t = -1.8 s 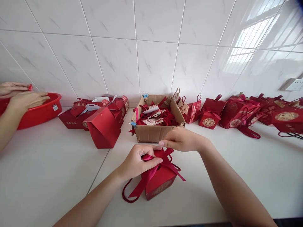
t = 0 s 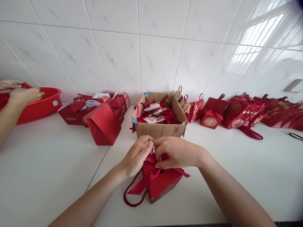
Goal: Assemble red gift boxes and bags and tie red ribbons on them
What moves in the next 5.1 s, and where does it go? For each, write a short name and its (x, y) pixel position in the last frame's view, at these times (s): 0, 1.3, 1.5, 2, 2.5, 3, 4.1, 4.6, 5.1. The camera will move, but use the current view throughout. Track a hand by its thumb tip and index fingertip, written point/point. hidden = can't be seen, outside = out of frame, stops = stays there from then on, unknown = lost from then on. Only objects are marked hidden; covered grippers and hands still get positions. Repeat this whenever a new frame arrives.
right hand: (157, 167)/(161, 167) (174, 154)/(178, 154) (175, 151)/(176, 153) (177, 149)/(178, 152) (175, 147)/(175, 149) (173, 145)/(175, 147) (156, 166)/(160, 167) stops

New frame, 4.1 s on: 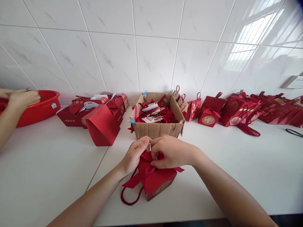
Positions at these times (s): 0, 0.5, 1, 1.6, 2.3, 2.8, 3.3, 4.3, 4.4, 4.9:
red hexagonal gift box with satin bow: (159, 178) (157, 178) (156, 178) (155, 178) (156, 178) (166, 175) (196, 150) (206, 144) stops
left hand: (149, 138)/(146, 154) (148, 141)/(145, 153) (145, 139)/(142, 154) (139, 131)/(148, 145) (137, 129)/(146, 144) (135, 128)/(146, 141) (136, 128)/(147, 141) (151, 137)/(151, 145) stops
right hand: (154, 165)/(159, 165) (153, 166)/(159, 166) (153, 165)/(159, 165) (162, 162)/(162, 160) (157, 169)/(159, 166) (167, 167)/(168, 162) (199, 140)/(200, 138) (199, 132)/(205, 135) (200, 133)/(204, 135) (199, 128)/(199, 129)

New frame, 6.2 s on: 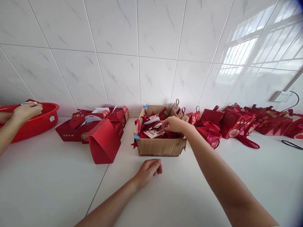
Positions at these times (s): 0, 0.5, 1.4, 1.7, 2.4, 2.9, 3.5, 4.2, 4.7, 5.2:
plain red folded gift bag: (104, 143) (104, 143) (104, 143) (105, 143) (161, 162) (162, 165) (164, 171) (162, 174) (159, 176) (159, 174)
white printed folded card: (154, 132) (152, 131) (179, 101) (194, 90) (255, 91) (201, 131) (168, 156) (163, 158) (157, 166) (158, 164)
left hand: (162, 159)/(161, 173) (162, 160)/(160, 177) (148, 163)/(147, 166) (105, 136)/(68, 133) (154, 154)/(141, 134) (158, 151)/(157, 152) (157, 159)/(158, 152) (148, 158)/(150, 156) (152, 154)/(153, 157) (154, 154)/(149, 149)
right hand: (166, 129)/(163, 131) (156, 127)/(154, 128) (193, 107)/(191, 97) (212, 99)/(215, 87) (253, 116)/outside unknown

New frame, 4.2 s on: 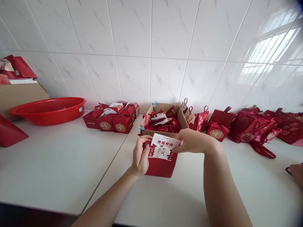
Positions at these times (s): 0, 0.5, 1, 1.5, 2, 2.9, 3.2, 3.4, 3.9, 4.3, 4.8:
white printed folded card: (163, 148) (157, 153) (158, 152) (159, 153) stops
left hand: (149, 144)/(152, 143) (153, 141)/(154, 144) (154, 142)/(151, 137) (156, 143)/(153, 143) (156, 143)/(152, 145) (159, 146)/(154, 143) stops
right hand: (177, 151)/(184, 151) (167, 154)/(174, 152) (159, 150)/(165, 147) (162, 151)/(166, 148) (160, 151)/(166, 149) (163, 151)/(168, 150) (162, 149)/(169, 150) (168, 119)/(168, 125) (161, 126)/(163, 125) (162, 125)/(164, 125) (169, 114)/(167, 113)

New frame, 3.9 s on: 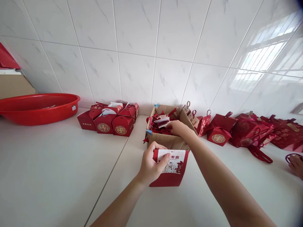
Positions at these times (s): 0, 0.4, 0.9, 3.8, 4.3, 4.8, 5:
plain red folded gift bag: (169, 170) (169, 170) (170, 170) (237, 186) (238, 181) (224, 175) (210, 169)
white printed folded card: (171, 161) (171, 162) (171, 162) (245, 187) (244, 180) (226, 169) (215, 162)
red ribbon strap: hidden hidden (173, 117) (231, 152) (226, 141) (216, 135) (211, 136)
left hand: (171, 154)/(164, 153) (170, 154)/(162, 155) (170, 154)/(162, 155) (236, 181)/(232, 181) (232, 174)/(231, 152) (217, 156)/(215, 153) (207, 148)/(204, 145)
right hand: (166, 129)/(167, 129) (167, 128)/(167, 128) (174, 117)/(172, 116) (235, 145)/(232, 153) (229, 142)/(232, 139) (218, 132)/(217, 132) (211, 133)/(211, 134)

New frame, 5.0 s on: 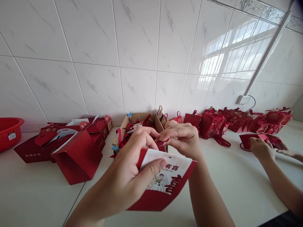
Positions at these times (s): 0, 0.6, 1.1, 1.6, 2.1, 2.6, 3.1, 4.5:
plain red folded gift bag: (160, 183) (138, 184) (138, 185) (138, 185) (138, 185) (137, 185) (141, 192) (143, 194)
white printed folded card: (165, 173) (138, 174) (138, 174) (139, 174) (139, 174) (138, 173) (142, 179) (141, 186)
red ribbon strap: (161, 145) (148, 142) (133, 157) (133, 158) (133, 159) (155, 153) (149, 182) (148, 191)
left hand: (158, 158)/(155, 157) (134, 165)/(127, 165) (137, 170)/(127, 166) (136, 170)/(127, 165) (137, 170)/(127, 165) (134, 166)/(128, 165) (141, 179)/(135, 180) (144, 188)/(139, 187)
right hand: (161, 142)/(160, 143) (151, 127)/(151, 126) (136, 138)/(137, 136) (135, 138)/(137, 136) (136, 138)/(137, 136) (157, 147)/(159, 145) (147, 181)/(147, 183) (152, 188)/(148, 192)

